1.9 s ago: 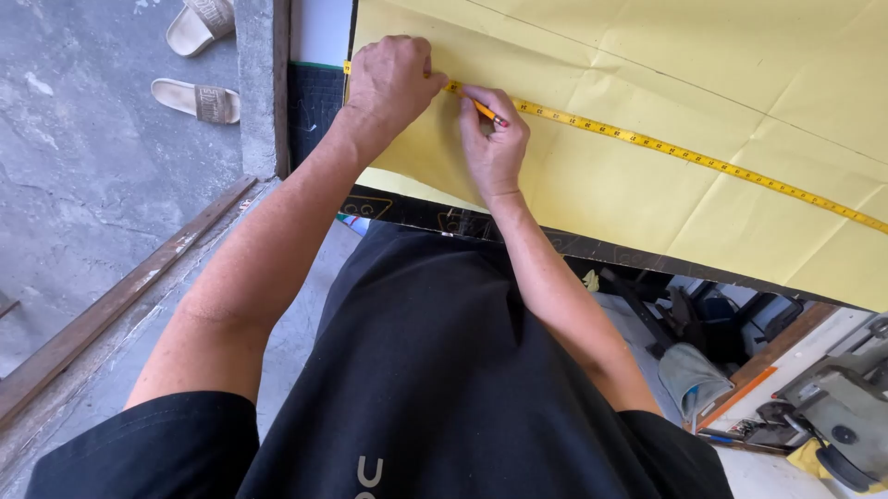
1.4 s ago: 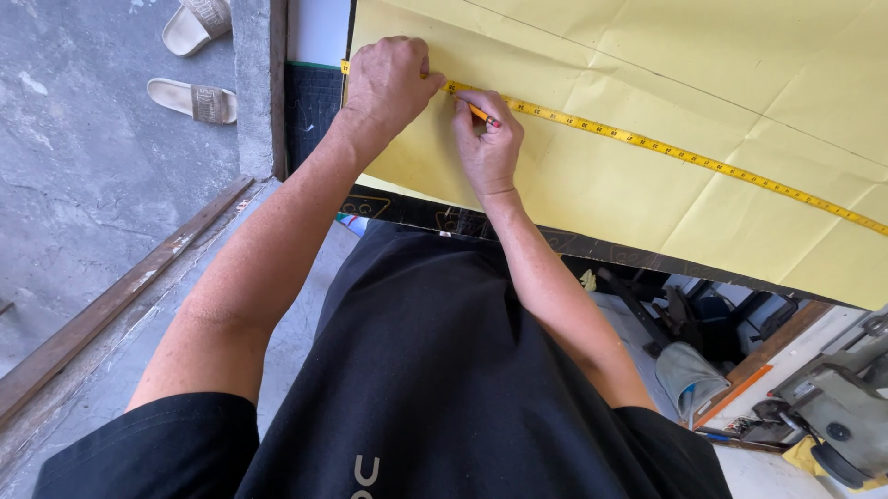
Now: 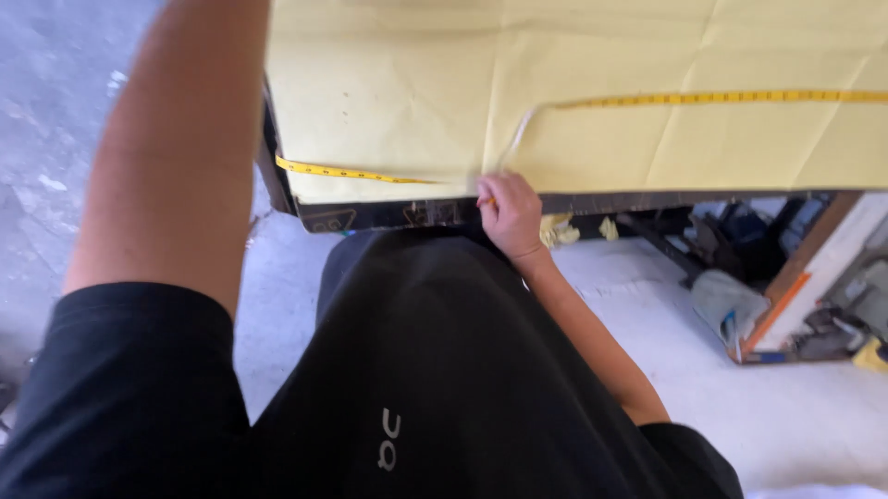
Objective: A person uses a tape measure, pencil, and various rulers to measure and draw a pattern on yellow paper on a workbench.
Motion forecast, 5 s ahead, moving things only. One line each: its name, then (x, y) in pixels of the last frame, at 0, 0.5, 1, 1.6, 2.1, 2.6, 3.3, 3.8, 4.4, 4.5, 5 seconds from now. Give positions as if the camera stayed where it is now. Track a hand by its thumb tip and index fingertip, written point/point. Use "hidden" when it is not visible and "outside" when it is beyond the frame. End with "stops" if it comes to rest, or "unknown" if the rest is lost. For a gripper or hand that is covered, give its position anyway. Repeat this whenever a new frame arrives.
yellow tape measure: (534, 111) (547, 118) (536, 118) (532, 121) (539, 136) (558, 133) (607, 233) (732, 268) (687, 262) (688, 262) (697, 258)
orange pencil: (484, 202) (481, 208) (472, 209) (476, 208) (474, 220) (590, 265) (757, 328) (748, 286) (738, 299) (740, 299) hidden
large yellow paper sheet: (583, 90) (579, 103) (568, 101) (594, 65) (615, 40) (620, 62) (598, 60) stops
right hand: (483, 185)/(477, 178) (474, 196)/(477, 180) (462, 201)/(475, 193) (471, 203)/(475, 201) (468, 214)/(472, 211) (482, 224)/(482, 222) (732, 330)/(726, 328) (737, 279)/(730, 274) (726, 300)/(720, 307) (729, 299)/(723, 307) (731, 306)/(723, 314)

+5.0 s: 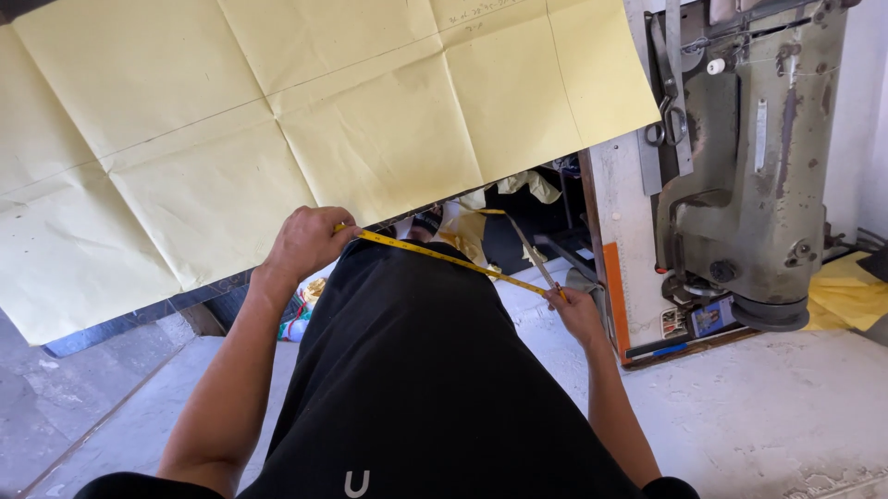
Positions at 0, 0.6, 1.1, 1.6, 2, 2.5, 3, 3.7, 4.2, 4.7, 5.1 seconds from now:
yellow tape measure: (447, 258) (390, 216) (420, 165) (493, 128) (529, 107) (344, 191) (343, 232) (212, 196) (317, 153) (338, 142) (344, 135)
orange pencil: hidden hidden (456, 181) (509, 156) (549, 141) (555, 227) (496, 231) (438, 181) (574, 64) (586, 58) (544, 94)
left hand: (355, 230)/(352, 228) (347, 213)/(344, 207) (421, 154)/(408, 132) (497, 124)/(496, 111) (520, 106)/(524, 99) unknown
right hand: (546, 294)/(545, 305) (538, 253)/(524, 263) (438, 177)/(429, 194) (487, 150)/(478, 148) (557, 103)/(528, 104) (530, 233)/(537, 250) (471, 243)/(479, 256) (419, 195)/(428, 202) (554, 78)/(556, 87) (564, 61)/(571, 64) (539, 100)/(550, 66)

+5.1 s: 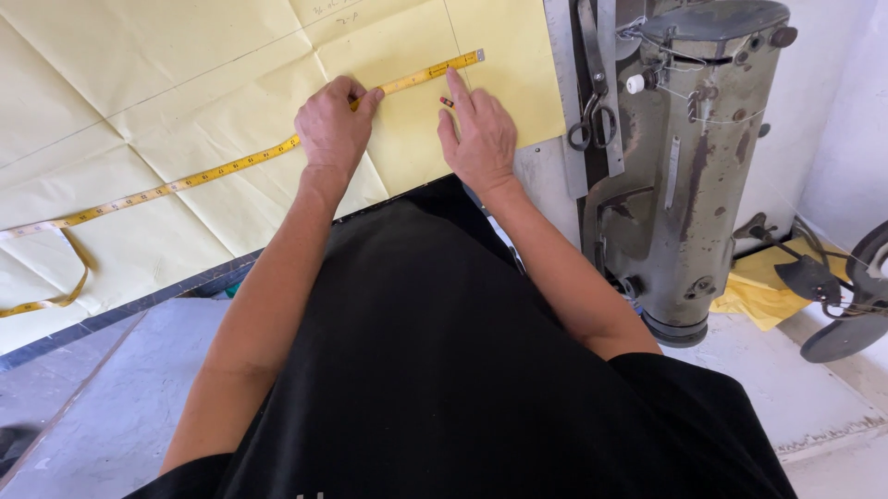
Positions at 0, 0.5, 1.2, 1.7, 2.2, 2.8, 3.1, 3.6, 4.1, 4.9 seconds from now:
yellow tape measure: (208, 175) (212, 173) (162, 192) (151, 208) (154, 207) (157, 205) (152, 204) (108, 260) (269, 265) (89, 188)
orange pencil: (448, 104) (450, 100) (454, 100) (461, 104) (345, 136) (346, 138) (367, 167) hidden hidden (163, 228)
left hand: (378, 91)/(361, 106) (380, 91)/(362, 107) (319, 121)/(311, 134) (295, 129)/(285, 145) (303, 128)/(289, 143) (302, 126)/(289, 143) (305, 129)/(293, 141) (298, 265)/(294, 266) (239, 296)/(245, 288) (17, 110)/outside
right hand: (444, 108)/(451, 71) (447, 105)/(457, 65) (455, 107)/(455, 66) (460, 106)/(451, 70) (326, 139)/(319, 137) (328, 139)/(321, 139) (353, 179)/(364, 201) (430, 184)/(431, 197) (325, 242)/(324, 255) (134, 233)/(145, 243)

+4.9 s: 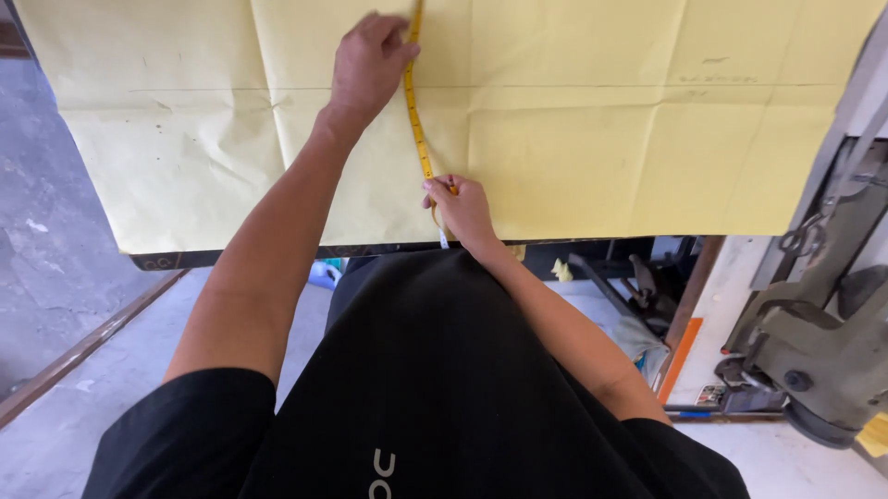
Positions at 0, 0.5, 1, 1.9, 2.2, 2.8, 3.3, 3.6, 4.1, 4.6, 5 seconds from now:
yellow tape measure: (418, 132) (419, 138) (427, 146) (427, 140) (423, 135) (419, 132) (417, 137) (423, 151) (427, 159) (428, 153) (421, 145)
orange pencil: (454, 189) (441, 209) (445, 210) (453, 207) (490, 110) outside (462, 80) (468, 125) (452, 159) (455, 164) (456, 169)
left hand: (411, 49)/(407, 30) (425, 91)/(411, 56) (437, 102)/(429, 41) (439, 99)/(428, 30) (439, 102)/(426, 30) (433, 103)/(423, 27) (427, 100)/(424, 28) (428, 123)/(425, 32) (429, 138)/(422, 42) (428, 138)/(425, 34) (423, 143)/(419, 28)
right hand: (428, 183)/(425, 195) (421, 193)/(413, 206) (427, 199)/(433, 210) (437, 196)/(448, 206) (507, 75)/(469, 103) outside/(418, 5) unknown

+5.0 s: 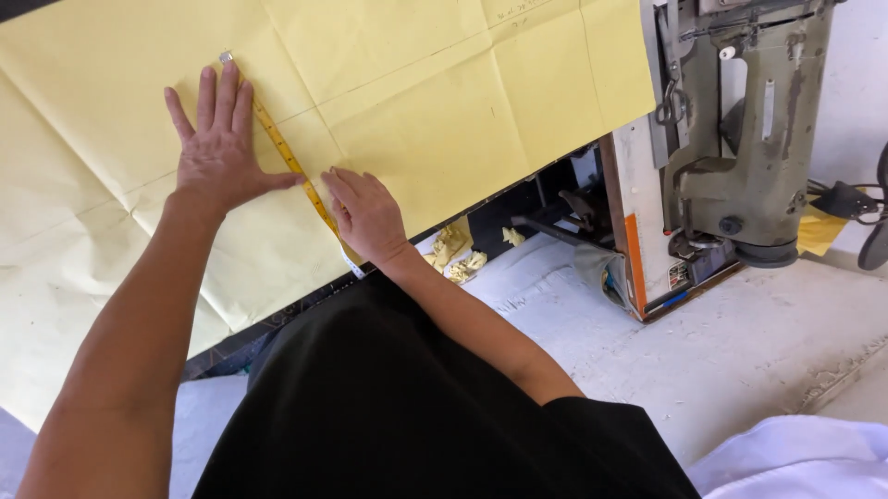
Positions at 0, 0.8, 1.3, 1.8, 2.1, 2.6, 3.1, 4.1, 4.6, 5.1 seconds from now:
yellow tape measure: (305, 183) (22, 332) outside outside outside outside outside outside outside outside
orange pencil: (348, 190) (352, 198) (97, 369) (76, 358) (34, 317) (24, 294) outside (95, 294) (70, 280) (40, 302)
left hand: (305, 181)/(246, 78) (109, 304)/(20, 214) (33, 245)/outside (34, 251)/outside (36, 252)/outside (18, 249)/outside (30, 251)/outside (71, 293)/(0, 195) (75, 293)/(1, 199) (66, 292)/outside
right hand: (335, 192)/(322, 172) (338, 191)/(331, 174) (76, 356)/(50, 348) (52, 343)/(37, 332) (9, 299)/outside outside outside (70, 295)/(74, 291) (49, 282)/(41, 279) (34, 290)/(14, 293)

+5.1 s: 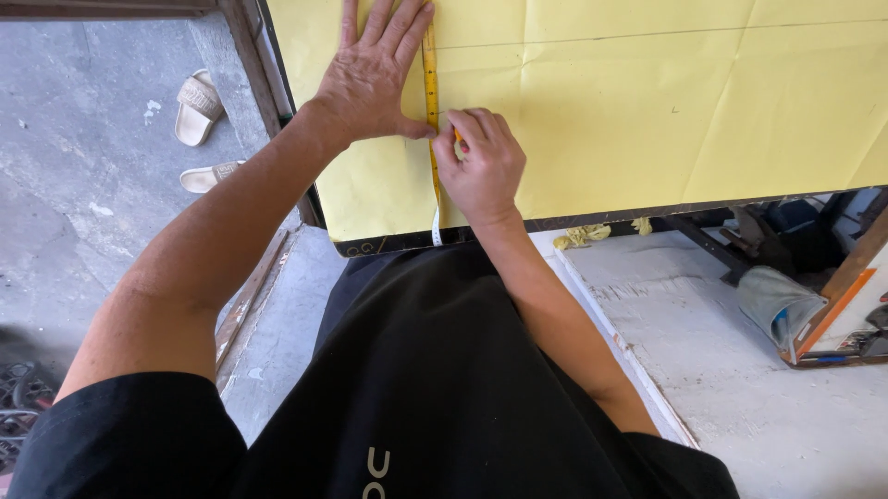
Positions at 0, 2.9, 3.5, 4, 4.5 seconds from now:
yellow tape measure: (434, 139) outside stops
orange pencil: (459, 139) hidden outside outside (876, 253)
left hand: (439, 132)/(430, 5) (825, 133)/(819, 119) (784, 200)/(790, 185) (746, 177)/(754, 159) outside
right hand: (457, 124)/(448, 121) outside outside outside (859, 250)/(854, 264)

